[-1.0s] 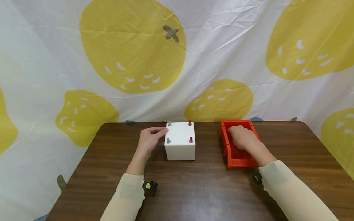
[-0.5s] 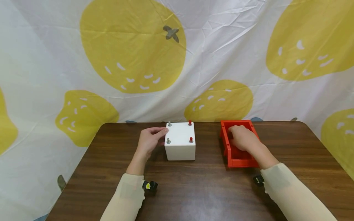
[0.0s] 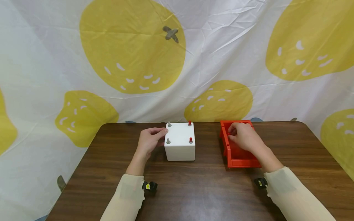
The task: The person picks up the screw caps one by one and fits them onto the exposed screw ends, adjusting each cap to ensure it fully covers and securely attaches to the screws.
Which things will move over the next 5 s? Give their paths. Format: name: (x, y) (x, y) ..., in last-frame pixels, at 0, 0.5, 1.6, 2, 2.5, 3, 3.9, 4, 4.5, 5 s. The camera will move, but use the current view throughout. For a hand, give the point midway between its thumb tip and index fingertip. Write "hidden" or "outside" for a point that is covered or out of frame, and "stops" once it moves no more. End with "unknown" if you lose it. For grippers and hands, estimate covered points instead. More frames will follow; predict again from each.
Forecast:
small red screw cap: hidden hidden (214, 126) (209, 125) (201, 127) (190, 130) (177, 133) (176, 134) (171, 136) (168, 137)
right hand: (228, 134) (225, 129) (214, 127) (208, 127) (200, 129) (190, 130) (178, 134) (177, 134) (172, 137) (170, 138)

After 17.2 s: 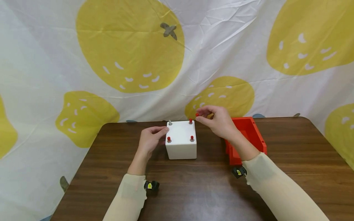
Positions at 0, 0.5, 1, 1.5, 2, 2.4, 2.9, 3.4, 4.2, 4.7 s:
small red screw cap: (197, 115) (192, 115) (184, 115) (174, 115) (170, 117) (169, 118) (170, 119) (170, 120) (170, 121) hidden
right hand: (197, 116) (192, 116) (184, 118) (176, 117) (172, 118) (171, 119) (172, 120) stops

